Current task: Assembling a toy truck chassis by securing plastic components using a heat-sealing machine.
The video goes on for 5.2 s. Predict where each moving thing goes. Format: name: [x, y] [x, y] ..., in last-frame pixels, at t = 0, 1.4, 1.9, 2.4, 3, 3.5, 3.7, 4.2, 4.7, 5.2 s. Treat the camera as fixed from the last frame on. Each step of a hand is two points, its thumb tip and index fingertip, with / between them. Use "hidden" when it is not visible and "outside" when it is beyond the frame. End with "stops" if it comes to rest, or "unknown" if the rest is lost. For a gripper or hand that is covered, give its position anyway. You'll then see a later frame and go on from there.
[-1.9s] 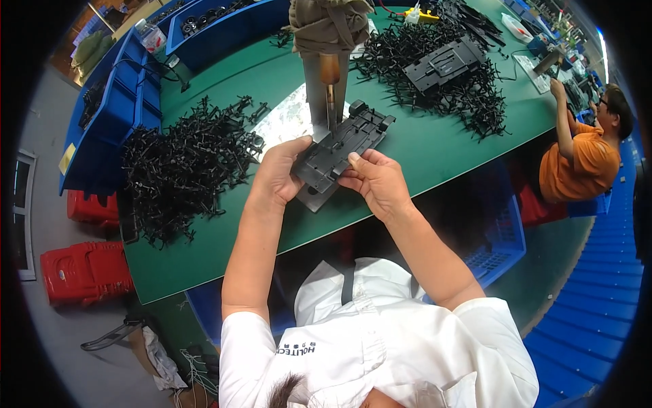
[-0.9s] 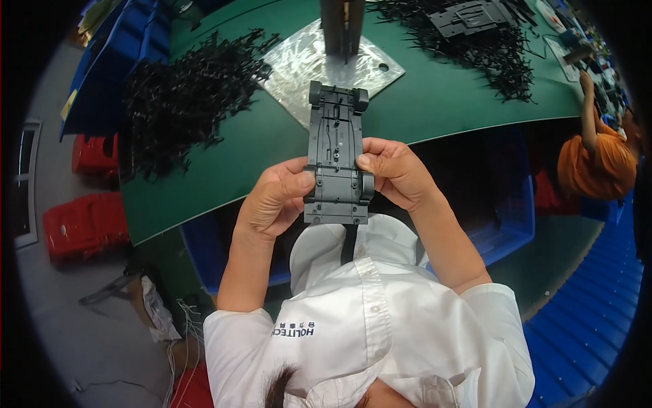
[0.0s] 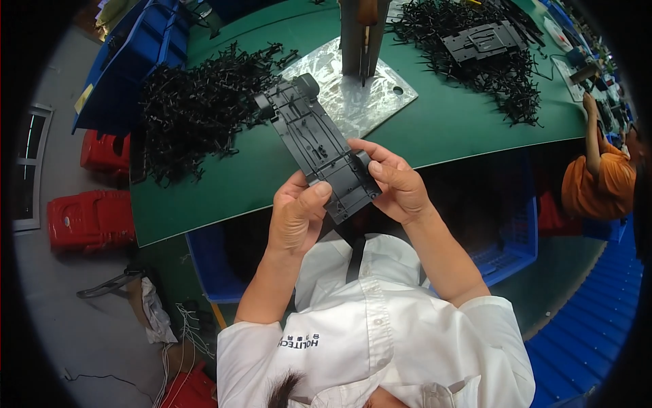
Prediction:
black plastic toy truck chassis: [319, 148] [335, 103] [337, 95] [336, 93] [338, 91] [339, 90] [340, 89] [341, 87] stops
left hand: [326, 186]/[331, 159] [370, 129]/[362, 116] [368, 117]/[363, 108] [373, 116]/[363, 108] [373, 113]/[363, 105] [377, 109]/[365, 101] [380, 108]/[367, 101] [383, 106]/[370, 99] [385, 103]/[372, 95] [388, 101]/[374, 94]
right hand: [374, 162]/[350, 143] [394, 98]/[378, 101] [393, 92]/[388, 99] [395, 89]/[384, 95] stops

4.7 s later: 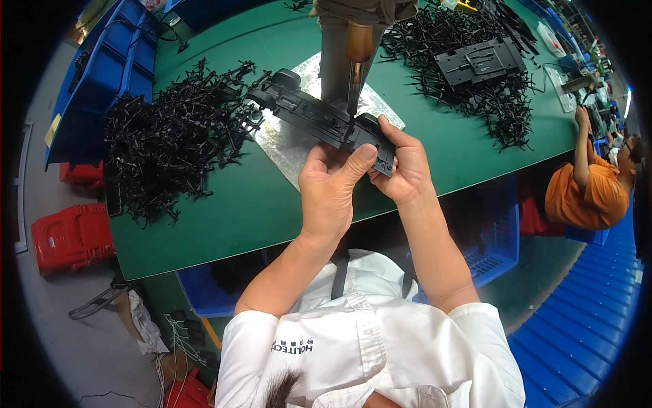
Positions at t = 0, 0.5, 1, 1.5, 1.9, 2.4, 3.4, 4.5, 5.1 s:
black plastic toy truck chassis: [322, 119] [322, 116] [314, 144] [289, 197] [279, 228] [260, 252] [216, 292] [209, 308] [208, 295]
left hand: [369, 150]/[355, 135] [373, 147]/[357, 133] [353, 180]/[345, 162] [323, 254]/[312, 220] [309, 276]/[300, 242] [295, 296]/[284, 266] [254, 317]/[240, 300] [228, 306]/[221, 300] [224, 309]/[216, 308]
right hand: [385, 118]/[370, 122] [384, 116]/[372, 123] [381, 139]/[371, 150] [364, 194]/[341, 196] [347, 221]/[326, 220] [324, 243]/[305, 239] [267, 270]/[254, 264] [281, 280]/[277, 281] [296, 273]/[293, 274]

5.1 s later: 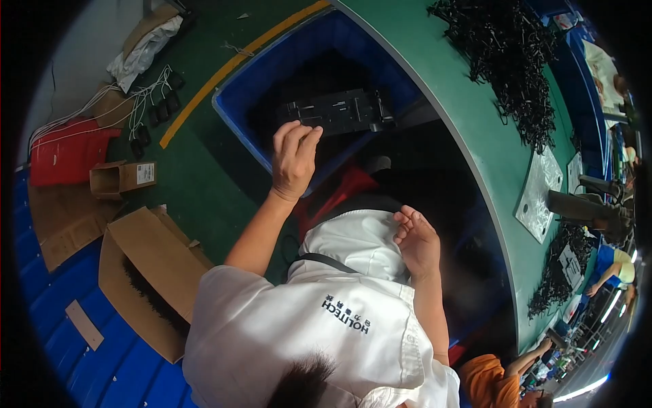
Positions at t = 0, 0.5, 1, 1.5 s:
left hand: [313, 139]/[318, 129] [312, 142]/[320, 133] [311, 139]/[318, 128] [296, 133]/[291, 121]
right hand: [417, 213]/[405, 208] [415, 213]/[403, 211] [410, 213]/[401, 209] [432, 226]/[422, 221]

